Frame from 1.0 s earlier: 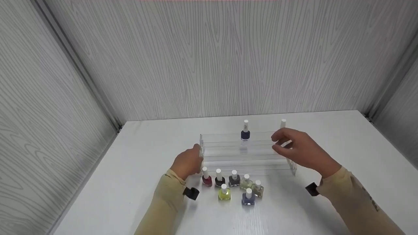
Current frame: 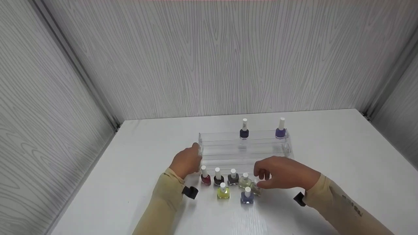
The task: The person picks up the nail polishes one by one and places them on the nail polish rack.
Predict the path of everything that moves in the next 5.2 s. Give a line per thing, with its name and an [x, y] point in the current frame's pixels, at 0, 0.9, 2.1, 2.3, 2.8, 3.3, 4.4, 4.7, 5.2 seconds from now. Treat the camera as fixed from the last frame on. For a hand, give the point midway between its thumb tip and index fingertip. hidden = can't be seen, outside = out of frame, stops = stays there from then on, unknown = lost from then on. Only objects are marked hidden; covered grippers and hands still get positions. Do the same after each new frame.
beige glitter nail polish bottle: [256, 189] [258, 183] [257, 181] [258, 181] [259, 181] [259, 181] [258, 182] [258, 181] [256, 158]
right hand: [255, 179] [258, 176] [254, 181] [254, 181] [256, 182] [255, 182] [255, 182] [255, 180] [253, 158]

